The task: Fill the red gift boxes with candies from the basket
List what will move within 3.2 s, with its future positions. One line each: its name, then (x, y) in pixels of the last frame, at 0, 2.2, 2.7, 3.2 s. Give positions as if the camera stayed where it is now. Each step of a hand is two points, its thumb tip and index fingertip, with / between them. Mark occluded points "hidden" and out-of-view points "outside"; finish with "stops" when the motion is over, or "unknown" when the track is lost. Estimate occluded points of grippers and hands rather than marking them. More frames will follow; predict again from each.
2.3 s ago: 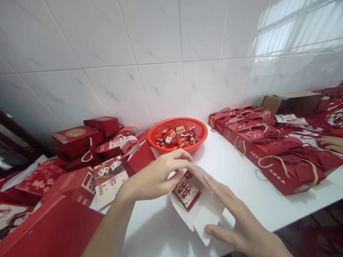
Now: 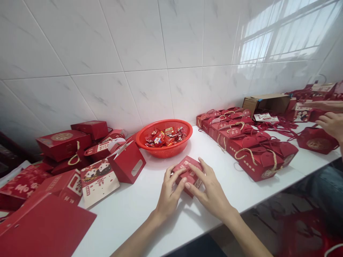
red gift box with oval window: (47, 228) (47, 228) (47, 228) (60, 241)
left hand: (184, 177)/(186, 169) (215, 243)/(211, 241) (81, 215)/(87, 211) (41, 227)/(53, 208)
right hand: (187, 184)/(188, 165) (239, 110)/(235, 112) (189, 236)/(175, 237) outside

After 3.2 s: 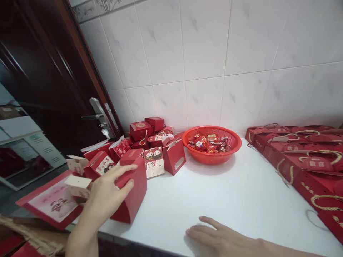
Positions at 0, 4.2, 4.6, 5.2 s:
red gift box with oval window: (131, 190) hidden (202, 187) (207, 187)

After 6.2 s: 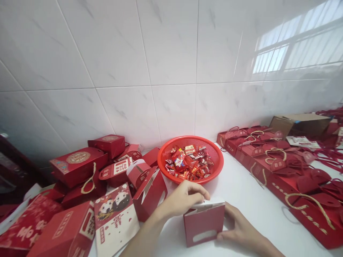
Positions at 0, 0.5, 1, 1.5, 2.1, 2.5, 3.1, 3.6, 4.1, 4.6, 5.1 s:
red gift box with oval window: (204, 223) (204, 220) (203, 222) (209, 217) (218, 210) stops
red plastic candy basket: (190, 160) (190, 160) (191, 160) (201, 167) stops
handful of wrapped candies: hidden hidden hidden hidden hidden (204, 163) (203, 158) stops
left hand: (203, 200)/(209, 203) (199, 178)/(205, 178) (195, 174)/(192, 179) (204, 190)/(205, 195) (196, 193)/(200, 176) (197, 179)/(203, 170) (202, 164)/(203, 151) (200, 163)/(201, 154) (205, 161)/(203, 155) (206, 157)/(202, 154) (206, 157)/(203, 164)

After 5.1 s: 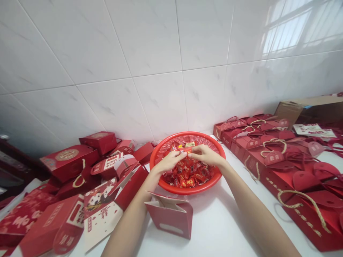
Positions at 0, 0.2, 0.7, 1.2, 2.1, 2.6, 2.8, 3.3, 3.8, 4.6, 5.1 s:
handful of wrapped candies: (188, 151) (188, 151) (190, 154) (192, 150) (207, 143) (204, 144) (197, 143) (207, 142) stops
left hand: (189, 153)/(190, 159) (189, 153)/(190, 160) (190, 153)/(193, 163) (190, 150)/(194, 162) (202, 172)/(209, 163) (188, 152)/(192, 148) (194, 147)/(195, 142) (198, 158)/(197, 156) (187, 179)/(189, 168) (188, 170)/(195, 160) (197, 166)/(200, 160)
right hand: (186, 155)/(186, 159) (186, 156)/(186, 158) (187, 158)/(183, 156) (189, 151)/(191, 154) (202, 137)/(204, 135) (201, 139)/(200, 138) (196, 142)/(196, 139) (200, 138)/(204, 137) (206, 130)/(206, 136) (205, 133)/(206, 136) (203, 135)/(206, 137)

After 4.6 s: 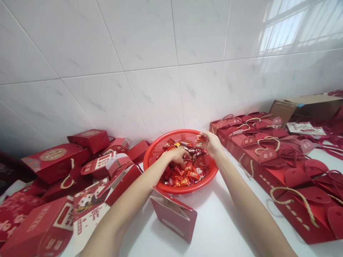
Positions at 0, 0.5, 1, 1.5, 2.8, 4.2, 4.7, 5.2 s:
red gift box with oval window: (174, 216) (174, 216) (174, 216) (174, 216) (174, 216) (182, 202) (187, 202) (187, 203)
handful of wrapped candies: (202, 141) (201, 142) (201, 140) (195, 141) (192, 138) (187, 146) (179, 184) (179, 192)
left hand: (183, 169)/(191, 159) (192, 164)/(195, 158) (193, 149)/(189, 151) (190, 135)/(190, 137) unknown
right hand: (201, 131)/(201, 134) (199, 134)/(201, 135) (201, 133)/(201, 133) (199, 142)/(195, 134) (194, 135)/(198, 136) (187, 137)/(191, 139) (181, 173)/(182, 177) (184, 188)/(183, 193)

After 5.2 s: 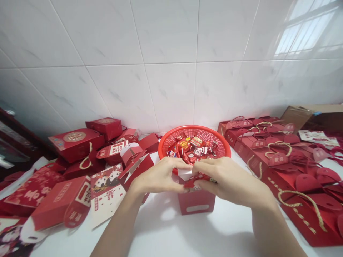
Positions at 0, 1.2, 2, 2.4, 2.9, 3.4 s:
red gift box with oval window: (196, 194) (188, 192) (175, 173) (183, 161) (184, 167) (190, 178)
handful of wrapped candies: (195, 181) hidden (175, 194) (183, 180) (186, 186) (188, 193)
left hand: (190, 189)/(191, 184) (177, 181)/(189, 171) (156, 136)/(159, 134) (129, 141)/(132, 134) (175, 144)/(174, 139) (176, 149)/(173, 146)
right hand: (200, 178)/(199, 183) (190, 163)/(193, 167) (192, 154)/(188, 154) (197, 145)/(201, 146) (196, 145)/(195, 143) (200, 138)/(196, 142)

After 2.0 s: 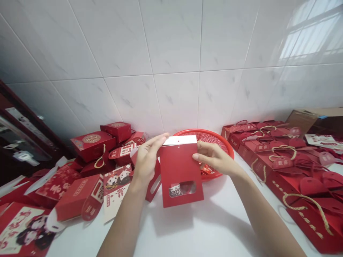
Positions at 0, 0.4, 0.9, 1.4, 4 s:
red gift box with oval window: (181, 172) (188, 161) (189, 166) (195, 177) hidden
handful of wrapped candies: (181, 189) (188, 177) (191, 182) (193, 189) hidden
left hand: (165, 137)/(167, 135) (142, 141)/(145, 135) (181, 145)/(180, 140) (182, 149)/(179, 147) (141, 165)/(142, 160)
right hand: (196, 153)/(193, 155) (201, 145)/(204, 147) (200, 145)/(199, 144) (203, 139)/(200, 143) unknown

